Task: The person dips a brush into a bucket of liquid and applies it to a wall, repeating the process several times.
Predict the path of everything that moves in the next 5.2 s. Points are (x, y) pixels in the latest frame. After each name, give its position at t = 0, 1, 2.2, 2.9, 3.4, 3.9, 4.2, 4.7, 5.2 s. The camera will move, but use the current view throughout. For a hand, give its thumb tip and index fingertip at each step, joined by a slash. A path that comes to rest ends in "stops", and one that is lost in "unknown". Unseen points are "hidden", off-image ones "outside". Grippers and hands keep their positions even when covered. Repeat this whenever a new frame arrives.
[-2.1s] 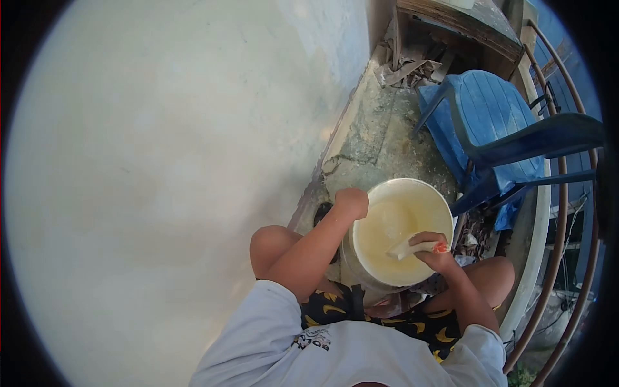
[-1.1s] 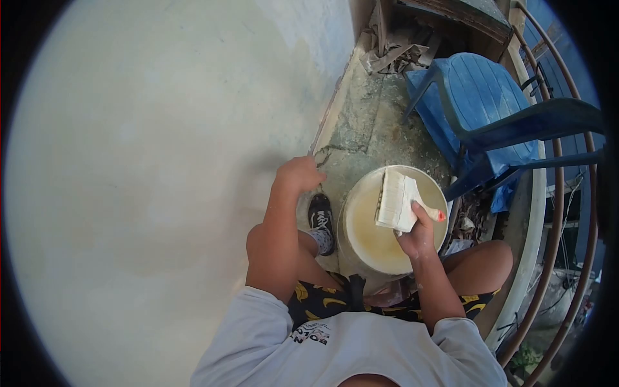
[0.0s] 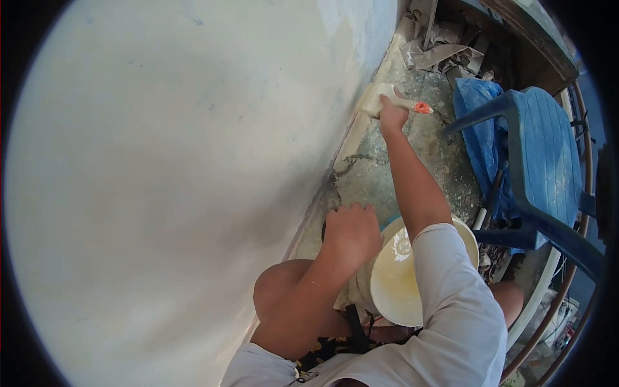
wide paintbrush with orange-tipped handle: (387, 102) (381, 102) (387, 43) outside (373, 2) (388, 7) hidden hidden hidden
right hand: (380, 94)/(392, 86) (378, 96)/(387, 86) (380, 34)/(394, 21) outside outside outside unknown

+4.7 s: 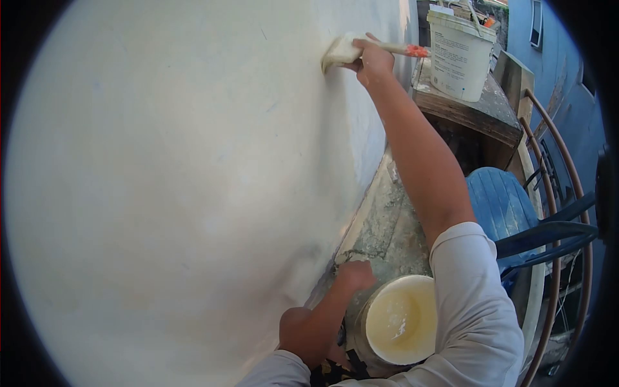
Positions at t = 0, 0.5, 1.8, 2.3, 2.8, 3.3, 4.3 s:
wide paintbrush with orange-tipped handle: (358, 48) (357, 84) (357, 44) (407, 179) (442, 319) (447, 328) (402, 319)
white paint bucket with blue label: (402, 320) (402, 320) (402, 320) (402, 320) (406, 322) (403, 317) (410, 336)
left hand: (372, 278)/(363, 271) (371, 278)/(363, 271) (369, 277)/(359, 267) (370, 279)/(358, 269) (376, 321)/(365, 305) (367, 317)/(355, 307) (397, 320)/(394, 305)
right hand: (353, 42)/(363, 34) (354, 77)/(364, 69) (354, 36)/(363, 29) (405, 175)/(411, 159) (441, 320)/(449, 301) (445, 328)/(453, 312) (399, 325)/(396, 318)

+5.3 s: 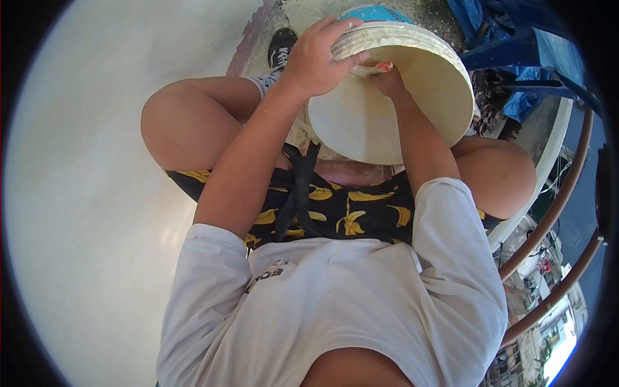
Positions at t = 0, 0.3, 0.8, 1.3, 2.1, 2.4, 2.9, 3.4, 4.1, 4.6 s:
wide paintbrush with orange-tipped handle: (370, 70) (371, 71) (374, 66) (433, 58) (377, 69) (374, 71) (375, 72) (383, 64) (397, 53) (395, 56)
white paint bucket with blue label: (391, 91) (391, 89) (391, 86) (366, 52) (387, 90) (389, 91) (390, 91) (384, 71) (375, 47) (383, 50)
left hand: (364, 53)/(359, 24) (365, 54)/(360, 25) (364, 40)/(353, 15) (298, 12)/(285, 10) (351, 54)/(340, 27) (355, 58)/(344, 29) (358, 61)/(350, 30) (328, 25)/(313, 11) (312, 30)/(287, 24) (230, 121)/(197, 82)
right hand: (367, 76)/(366, 66) (366, 76)/(366, 68) (369, 73)/(367, 60) (447, 55)/(432, 40) (374, 74)/(372, 64) (371, 77)/(370, 69) (369, 79)/(369, 71) (375, 70)/(380, 56) (391, 61)/(396, 41) (395, 69)/(395, 52)

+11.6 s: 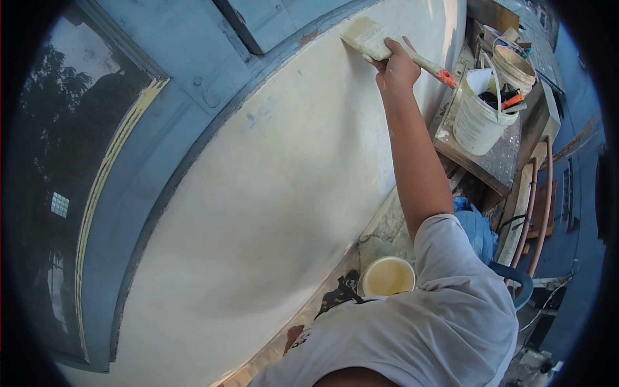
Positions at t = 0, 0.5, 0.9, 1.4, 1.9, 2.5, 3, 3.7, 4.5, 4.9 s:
wide paintbrush with orange-tipped handle: (385, 47) (387, 47) (392, 76) (386, 61) (378, 57) (388, 106) (386, 116) (395, 141) (390, 131) (388, 132)
right hand: (390, 39)/(401, 36) (392, 43)/(403, 38) (396, 71)/(410, 65) (393, 59)/(404, 53) (381, 54)/(394, 47) (386, 104)/(397, 95) (384, 112)/(397, 103) (389, 135)/(400, 127) (389, 121)/(401, 112) (386, 130)/(395, 121)

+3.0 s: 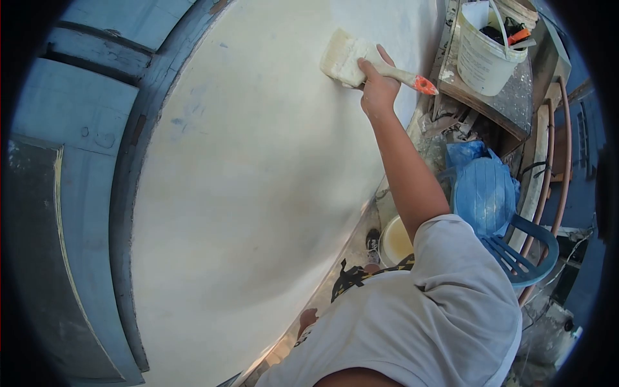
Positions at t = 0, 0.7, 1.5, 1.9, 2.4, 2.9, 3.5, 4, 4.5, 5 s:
wide paintbrush with orange-tipped handle: (366, 64) (386, 91) (375, 81) (374, 82) (372, 72) (383, 99) (377, 83) (388, 82) (386, 95) (386, 98)
left hand: (318, 317)/(315, 311) (311, 314)/(309, 308) (313, 310)/(310, 304) (311, 313)/(309, 305) (310, 312)/(308, 306) (312, 310)/(310, 303) (309, 313)/(308, 306) (307, 310)/(306, 306) stops
right hand: (361, 60)/(378, 46) (378, 85)/(389, 74) (371, 69)/(386, 56) (370, 80)/(381, 67) (372, 71)/(382, 57) (380, 93)/(391, 81) (369, 80)/(382, 65) (389, 79)/(399, 66) (379, 92)/(392, 79) (391, 98)/(398, 86)

